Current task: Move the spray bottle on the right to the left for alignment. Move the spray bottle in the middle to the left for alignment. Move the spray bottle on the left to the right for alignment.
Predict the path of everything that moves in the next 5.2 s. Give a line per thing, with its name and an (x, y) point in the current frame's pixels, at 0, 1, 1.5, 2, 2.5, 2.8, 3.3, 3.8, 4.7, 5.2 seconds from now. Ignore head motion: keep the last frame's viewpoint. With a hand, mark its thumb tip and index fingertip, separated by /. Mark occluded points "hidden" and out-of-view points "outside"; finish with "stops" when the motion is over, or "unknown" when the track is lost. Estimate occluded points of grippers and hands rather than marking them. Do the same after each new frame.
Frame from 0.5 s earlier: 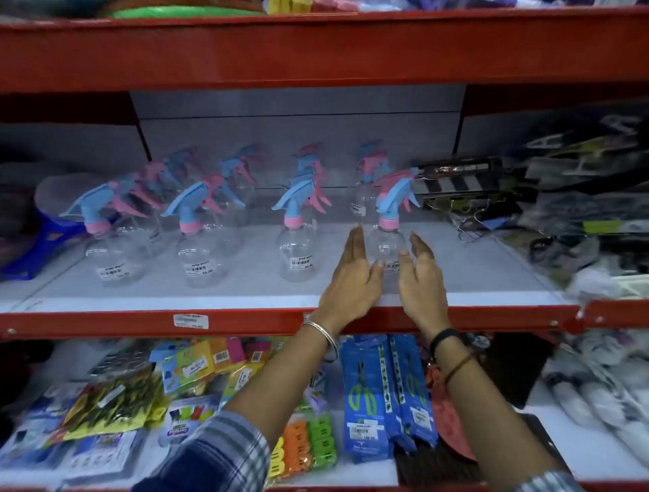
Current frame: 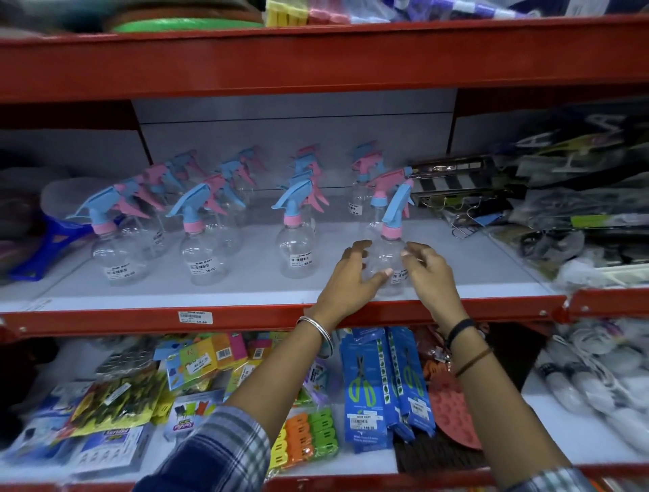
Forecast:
clear spray bottle with blue and pink trigger: (390, 251) (403, 259) stops
clear spray bottle with blue and pink trigger: (295, 234) (293, 236) (290, 252) (288, 259) stops
clear spray bottle with blue and pink trigger: (198, 240) (198, 240) (198, 240) (198, 240) (197, 239) (192, 249) (182, 262) stops
clear spray bottle with blue and pink trigger: (112, 241) (112, 241) (112, 241) (112, 241) (112, 241) (112, 241) (112, 241) (113, 243) (91, 264) (68, 266)
left hand: (393, 269)/(374, 242) (289, 234)/(278, 226) (285, 262)/(278, 241) (234, 265)/(226, 254) (186, 248)/(181, 231) (180, 266)/(183, 239) (144, 272)/(147, 253) (97, 248)/(100, 234) (51, 271)/(71, 256) outside/(51, 256)
right hand: (403, 250)/(404, 242) (310, 243)/(315, 237) (299, 257)/(308, 248) (277, 271)/(287, 255) (194, 238)/(211, 230) (195, 252)/(205, 241) (170, 267)/(193, 253) (102, 246)/(135, 235) (67, 261)/(103, 261) (61, 248)/(93, 256)

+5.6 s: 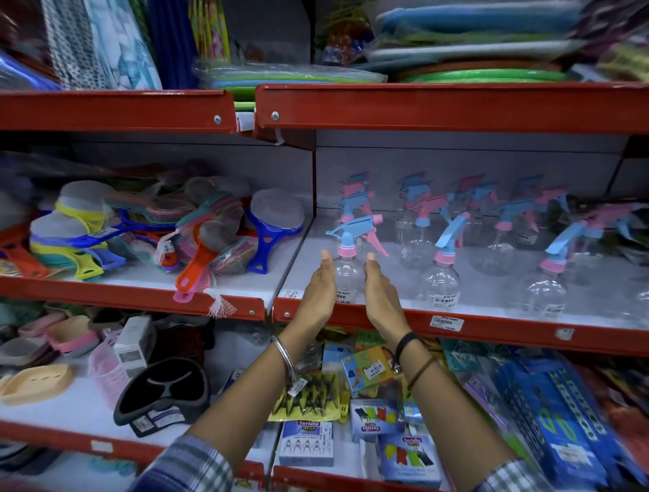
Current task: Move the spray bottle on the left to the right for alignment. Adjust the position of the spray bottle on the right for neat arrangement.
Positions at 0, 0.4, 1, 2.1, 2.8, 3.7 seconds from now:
clear spray bottle with blue and pink trigger: (548, 278) (548, 278) (548, 278) (548, 278) (553, 280) (564, 281)
left hand: (331, 245)/(342, 253) (395, 281)/(396, 265) (442, 260)/(431, 262) (549, 292)/(536, 280) (552, 267)/(522, 273) outside
right hand: (371, 253)/(358, 255) (481, 273)/(450, 269) (496, 253)/(456, 272) (632, 270)/(589, 266) (608, 282)/(565, 297) outside

